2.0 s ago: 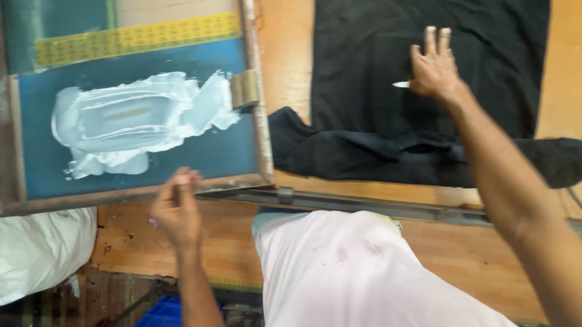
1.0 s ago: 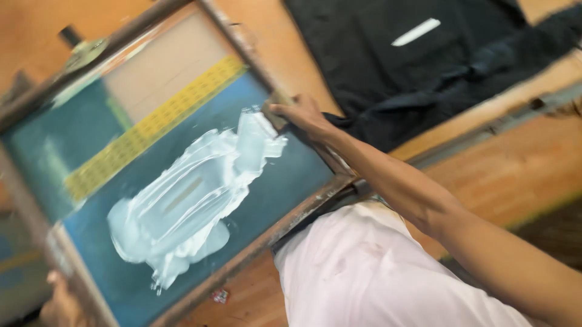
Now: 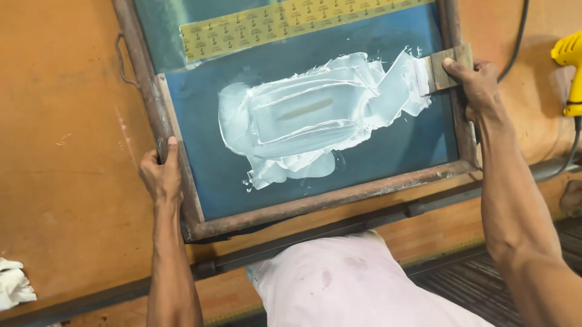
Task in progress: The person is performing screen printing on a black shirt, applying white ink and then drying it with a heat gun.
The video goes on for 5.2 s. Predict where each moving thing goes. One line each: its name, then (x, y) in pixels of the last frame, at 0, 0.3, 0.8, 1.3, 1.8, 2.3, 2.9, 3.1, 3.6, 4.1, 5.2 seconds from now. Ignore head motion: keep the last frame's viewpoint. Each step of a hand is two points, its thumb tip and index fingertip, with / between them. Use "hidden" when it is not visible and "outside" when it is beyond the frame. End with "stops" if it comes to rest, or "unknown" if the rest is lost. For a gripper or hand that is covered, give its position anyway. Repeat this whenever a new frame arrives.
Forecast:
wooden screen printing frame with blue mesh: (291, 50) (297, 41) (292, 41) (285, 39) (279, 42) (279, 43) (281, 41) (278, 43) (276, 45) (276, 51) (287, 50)
left hand: (174, 139)/(176, 157) (170, 137)/(175, 155) (173, 138)/(172, 158) (172, 138)/(172, 158) (168, 134)/(170, 151) (174, 134)/(172, 158) (175, 138)/(167, 141) (175, 138)/(168, 140) (171, 135)/(167, 137) stops

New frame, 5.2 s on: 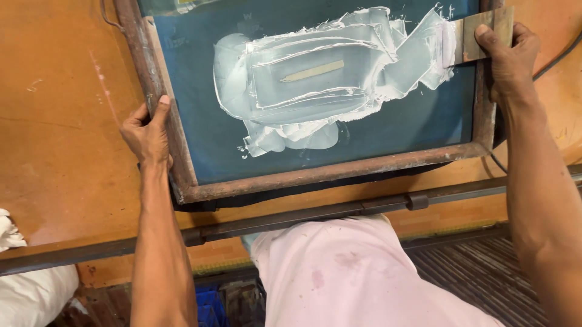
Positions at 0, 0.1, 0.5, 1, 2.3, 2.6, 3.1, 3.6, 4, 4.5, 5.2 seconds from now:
wooden screen printing frame with blue mesh: (300, 7) (301, 10) (300, 1) (294, 3) (302, 13) (302, 10) (292, 17) (298, 16) (293, 10) (293, 10) (291, 19)
small wooden squeegee: (480, 37) (485, 36) (433, 45) (318, 56) (352, 100) (327, 120) (281, 82) (372, 69) (343, 51) (263, 94) (333, 79)
left hand: (167, 99)/(162, 95) (166, 98)/(166, 100) (165, 106)/(162, 102) (167, 108)/(162, 104) (173, 112)/(163, 102) (171, 108)/(162, 102) (167, 107)/(162, 104) (166, 107)/(160, 103) stops
right hand: (481, 30)/(485, 30) (484, 32)/(496, 23) (430, 47)/(461, 28) (337, 64)/(315, 42) (359, 109)/(356, 87) (344, 119)/(322, 103) (290, 89)/(273, 93) (388, 78)/(361, 75) (336, 59)/(343, 44) (260, 93)/(251, 95) (346, 81)/(321, 84)

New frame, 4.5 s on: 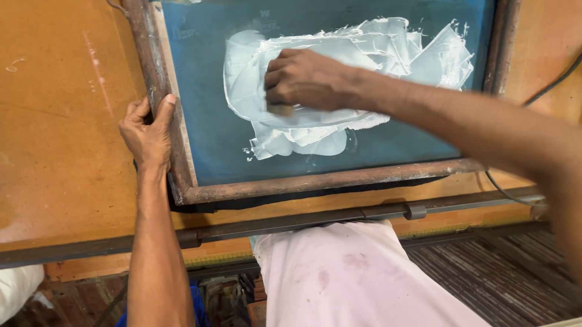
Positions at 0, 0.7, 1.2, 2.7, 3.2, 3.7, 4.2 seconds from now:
wooden screen printing frame with blue mesh: (318, 7) (315, 19) (318, 15) (320, 19) (325, 3) (329, 2) (357, 5)
small wooden squeegee: (282, 94) (354, 84) (341, 95) (282, 96) (351, 80) (396, 90) (487, 60)
left hand: (173, 98)/(164, 91) (169, 101)/(163, 95) (172, 102)/(165, 96) (169, 100)/(164, 95) (169, 104)/(163, 97) (161, 98)/(163, 100) (172, 139)/(153, 124)
right hand: (279, 92)/(269, 93) (367, 87)/(341, 87) (353, 103)/(325, 106) (292, 98)/(271, 97) (369, 88)/(336, 86) (397, 95)/(377, 91) (475, 63)/(512, 47)

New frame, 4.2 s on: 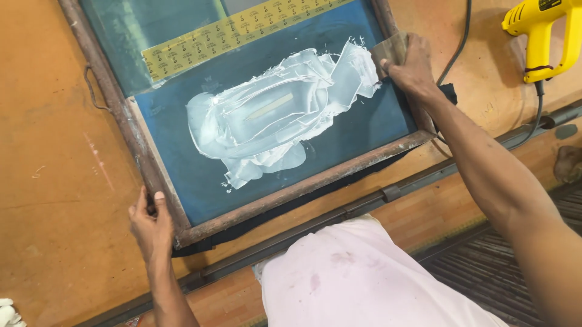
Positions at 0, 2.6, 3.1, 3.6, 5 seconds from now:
wooden screen printing frame with blue mesh: (250, 50) (341, 32) stops
small wooden squeegee: (389, 55) (379, 65) stops
yellow heat gun: (541, 32) (541, 32) (541, 32) outside outside
right hand: (384, 60)/(405, 39) outside unknown

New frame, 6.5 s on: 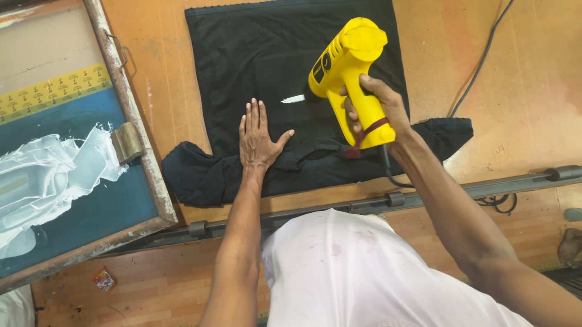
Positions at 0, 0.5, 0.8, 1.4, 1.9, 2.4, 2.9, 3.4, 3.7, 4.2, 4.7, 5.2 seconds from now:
yellow heat gun: (350, 74) (361, 64) (373, 69) (384, 64) (394, 73) (365, 79) (320, 80) (376, 75) (387, 67) (332, 68) (347, 73) (360, 86)
right hand: (368, 73)/(345, 91) (374, 66)/(350, 83) (387, 70)/(363, 85) (398, 64)/(375, 78) (411, 73)/(385, 87) (382, 79)/(358, 94) (333, 82)/(314, 98) (386, 77)/(364, 92) (403, 64)/(376, 80) (341, 69)/(321, 87) (360, 73)/(339, 88) (374, 83)/(355, 93)

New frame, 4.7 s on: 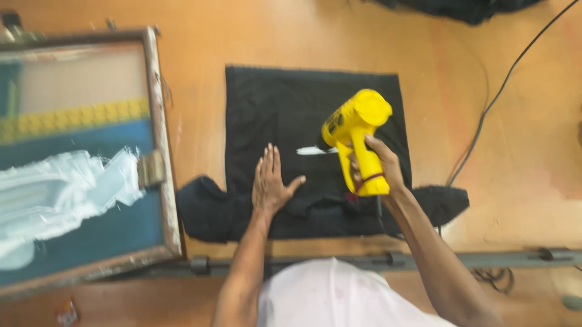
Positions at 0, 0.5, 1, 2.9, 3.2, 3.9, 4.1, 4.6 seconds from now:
wooden screen printing frame with blue mesh: (45, 150) (45, 150) (45, 150) (45, 150) (45, 150) (10, 153) (32, 147) (42, 140)
yellow heat gun: (356, 134) (372, 148) (347, 144) hidden hidden hidden hidden hidden
left hand: (305, 179)/(273, 147) (306, 179)/(273, 146) (282, 170)/(268, 149) (278, 290)/(271, 289) (250, 305)/(247, 308) outside outside outside
right hand: (370, 137)/(351, 146) (381, 147)/(363, 152) (356, 144)/(340, 152) unknown

